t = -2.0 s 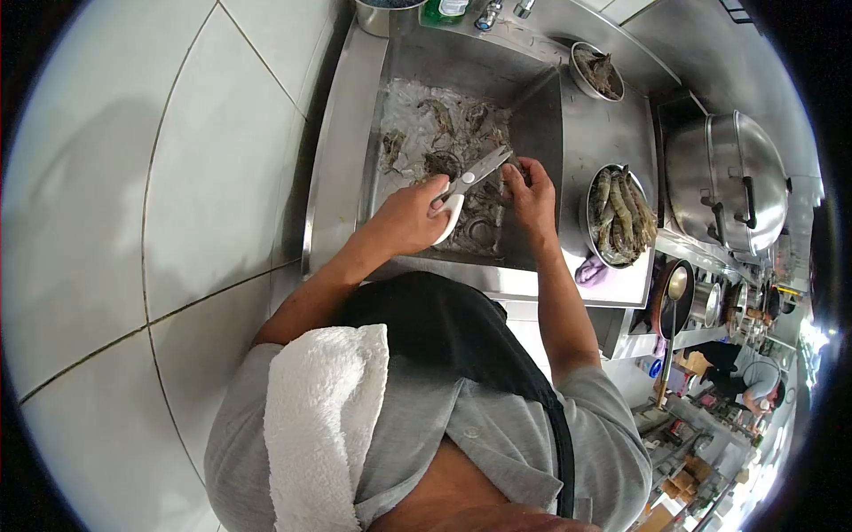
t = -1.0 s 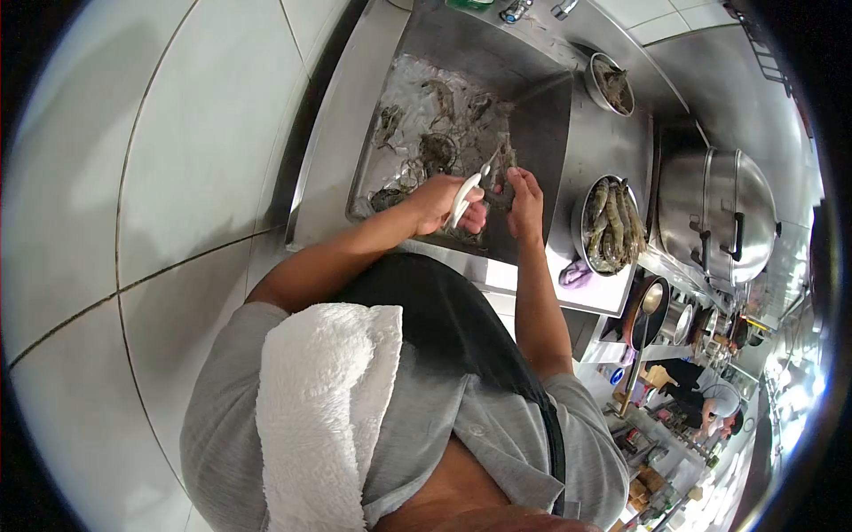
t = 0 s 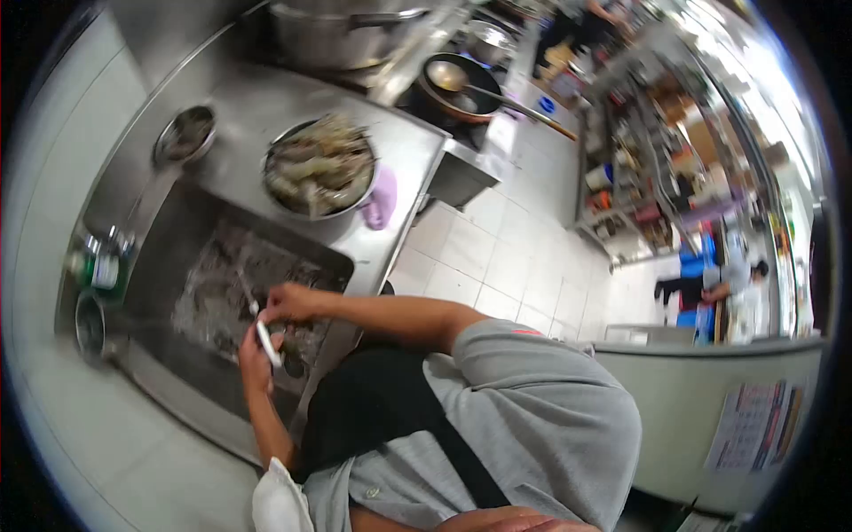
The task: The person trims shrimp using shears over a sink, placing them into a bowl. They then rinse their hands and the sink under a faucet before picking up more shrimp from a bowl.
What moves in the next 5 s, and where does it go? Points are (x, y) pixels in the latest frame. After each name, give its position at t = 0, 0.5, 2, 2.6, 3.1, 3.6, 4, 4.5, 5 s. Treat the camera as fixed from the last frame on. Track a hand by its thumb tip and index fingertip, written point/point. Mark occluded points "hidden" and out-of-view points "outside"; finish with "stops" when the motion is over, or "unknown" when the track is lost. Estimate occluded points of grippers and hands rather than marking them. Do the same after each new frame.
white-handled kitchen shears: (258, 319) (245, 304) (216, 298) (249, 350) (255, 351) (254, 341) (239, 351) (230, 356) (230, 355)
raw grey shrimp: hidden hidden hidden (238, 278) (234, 283) (235, 280) (228, 288) (209, 295) (200, 288)
left hand: (278, 337)/(267, 318) (264, 312)/(253, 301) (228, 302)/(210, 301) (266, 371)/(243, 354) (270, 374)/(253, 363) (274, 364)/(264, 340) (259, 373)/(258, 348) (250, 375)/(250, 354) (249, 374)/(248, 352)
right hand: (261, 317)/(273, 315) (284, 313)/(280, 312) (262, 296)/(267, 309) (218, 243)/(224, 260) (214, 253)/(220, 266) (215, 250)/(221, 263) (205, 262)/(213, 274) (185, 262)/(194, 286) (184, 263)/(194, 289)

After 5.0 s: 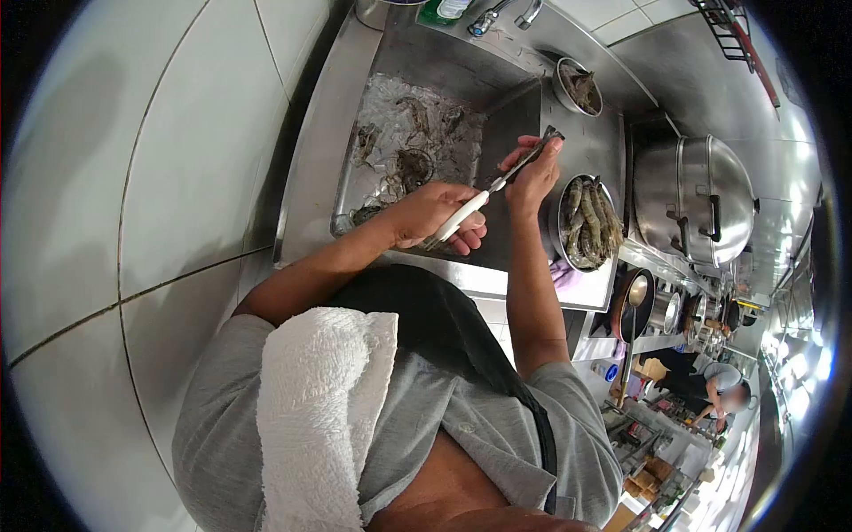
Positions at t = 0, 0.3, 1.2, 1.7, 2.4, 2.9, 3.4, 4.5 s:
white-handled kitchen shears: (489, 192) (490, 191) (454, 176) (390, 150) (360, 183) (443, 132) (380, 131) (433, 144)
raw grey shrimp: (534, 152) (536, 151) (607, 194) hidden hidden hidden hidden hidden
raw grey shrimp: (413, 169) (413, 169) (413, 169) (413, 169) (409, 172) (445, 173) (437, 199) (443, 184)
left hand: (482, 217)/(488, 209) (484, 216)/(491, 207) (450, 197)/(453, 191) (394, 166)/(399, 161) (374, 190)/(365, 187) (435, 158)/(428, 129) (390, 162)/(372, 138) (444, 163)/(436, 154)
right hand: (567, 142)/(524, 140) (563, 144)/(521, 141) (612, 186)/(612, 190) (565, 209)/(572, 194) (425, 192)/(416, 177) (446, 162)/(441, 166) (437, 206)/(441, 196) (444, 178)/(444, 179)

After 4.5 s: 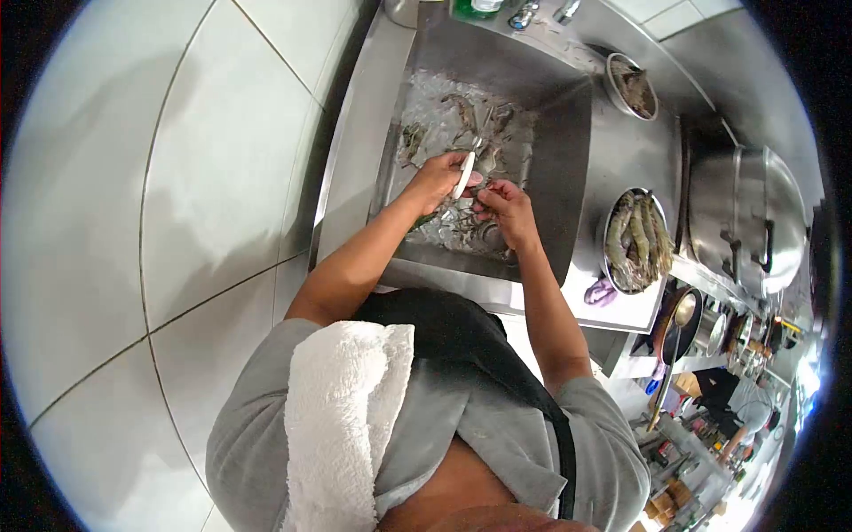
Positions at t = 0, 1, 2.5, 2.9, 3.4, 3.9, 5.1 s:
white-handled kitchen shears: (471, 154) (470, 203) (487, 171) (483, 205) (481, 194) (481, 193) (479, 187)
raw grey shrimp: (483, 196) (510, 205) hidden (490, 241) hidden hidden (657, 283)
left hand: (482, 176)/(476, 164) (458, 228)/(451, 210) (488, 205)/(487, 170) (477, 235)/(483, 213) (479, 226)/(478, 195) (476, 224)/(477, 188) (479, 214)/(472, 185)
right hand: (483, 191)/(484, 191) (527, 183)/(524, 174) (505, 231)/(512, 201) (495, 222)/(489, 232) (506, 251)/(508, 240) (516, 235)/(523, 219) (641, 285)/(652, 288)

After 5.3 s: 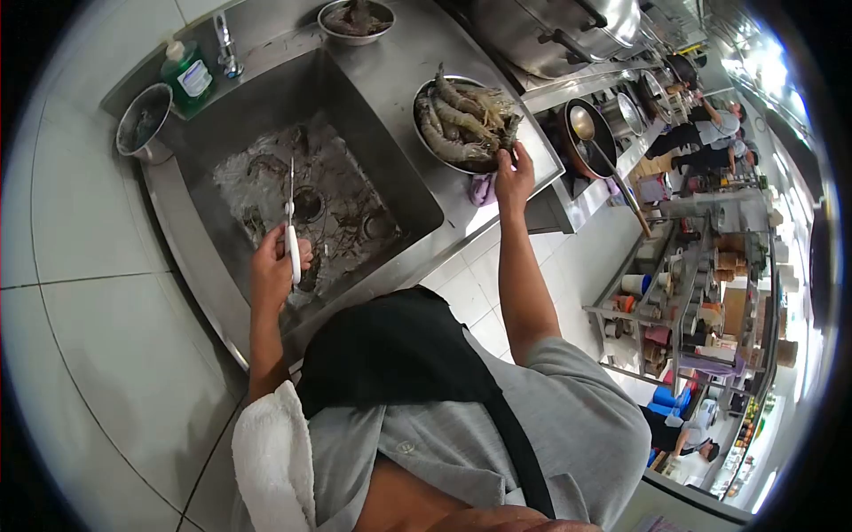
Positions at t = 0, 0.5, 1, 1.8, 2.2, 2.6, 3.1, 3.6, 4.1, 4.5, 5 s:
white-handled kitchen shears: (290, 223) (253, 232) (243, 302) (251, 263) (308, 221) (317, 222) (314, 235) (304, 228) (321, 225) (313, 231) (307, 207)
raw dark grey shrimp: (310, 275) (310, 275) (305, 279) (307, 213) (353, 182) (352, 179) (353, 177) (350, 173) (353, 164) (358, 163) (335, 235)
left hand: (304, 242)/(288, 226) (266, 249)/(254, 236) (262, 314)/(241, 306) (263, 286)/(250, 268) (317, 248)/(303, 232) (326, 247)/(314, 238) (326, 249)/(330, 248) (313, 234)/(326, 234) (326, 227)/(343, 230) (318, 233)/(334, 237) (319, 237)/(297, 204)
right hand: (503, 152)/(516, 144) (454, 155)/(456, 137) (295, 280)/(300, 286) (306, 218)/(309, 216) (348, 168)/(352, 166) (345, 180)/(351, 166) (348, 172)/(357, 167) (347, 169)/(354, 170) (352, 168)/(355, 171) (361, 164)/(363, 167) (332, 235)/(333, 218)

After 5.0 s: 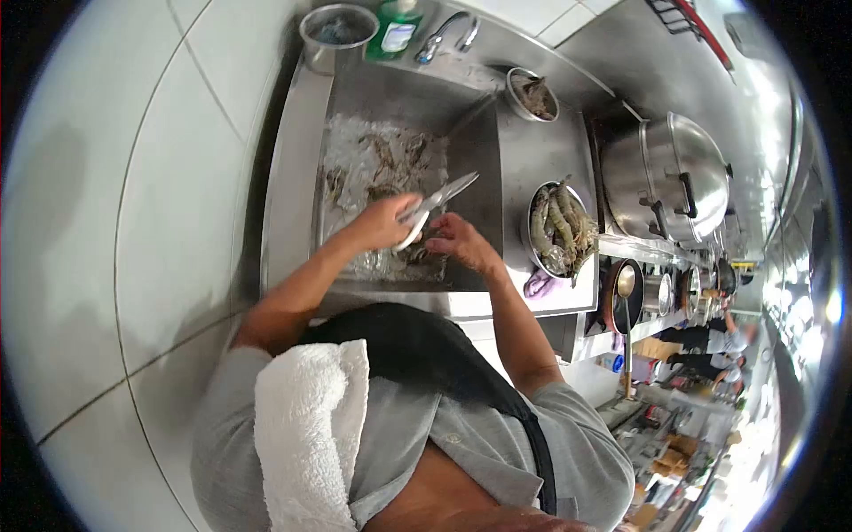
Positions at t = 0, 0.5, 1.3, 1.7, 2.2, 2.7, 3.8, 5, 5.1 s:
white-handled kitchen shears: (427, 206) (395, 203) (374, 181) (432, 188) (411, 222) (414, 244) (438, 235) stops
raw dark grey shrimp: (423, 243) (408, 241) hidden hidden (443, 208) (463, 205) (471, 206) (476, 198) (479, 198)
left hand: (422, 235)/(418, 198) (406, 226)/(394, 207) (389, 218)/(376, 179) (413, 209)/(414, 179) (406, 252)/(402, 221) (398, 268)/(397, 241) (430, 261)/(438, 247) stops
right hand: (429, 241)/(433, 230) (421, 241)/(416, 244) (473, 222)/(461, 219) (430, 193)/(398, 194) (468, 185)/(459, 190) (479, 183)/(470, 191) (492, 182)/(481, 186) (506, 171)/(478, 181) (511, 170)/(481, 181)

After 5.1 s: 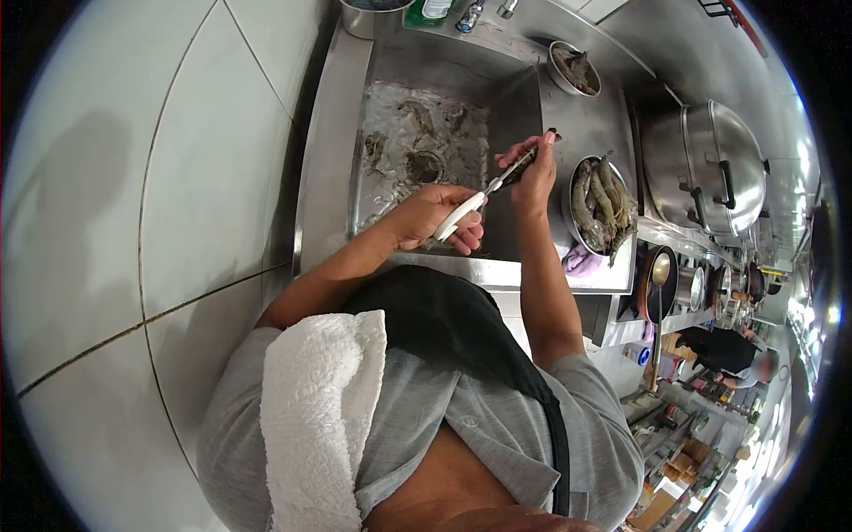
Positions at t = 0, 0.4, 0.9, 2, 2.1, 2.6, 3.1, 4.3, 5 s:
white-handled kitchen shears: (485, 192) (487, 191) (487, 194) (353, 178) (353, 180) (358, 185) (387, 160) (461, 194) (431, 123)
raw grey shrimp: (458, 120) (458, 120) (458, 120) (458, 120) (458, 120) (462, 113) (461, 132) (492, 170) (486, 178)
left hand: (476, 217)/(485, 207) (480, 213)/(489, 208) (482, 214)/(489, 211) (366, 191)/(350, 176) (369, 195)/(349, 177) (371, 201)/(349, 179) (391, 183)/(381, 162) (466, 202)/(469, 211) (442, 141)/(441, 137)
right hand: (556, 136)/(525, 145) (555, 139)/(515, 141) (547, 148)/(513, 154) (439, 147)/(443, 147) (454, 120)/(454, 119) (457, 117)/(462, 107) (465, 133)/(464, 135) (503, 167)/(496, 170) (489, 176)/(487, 171)

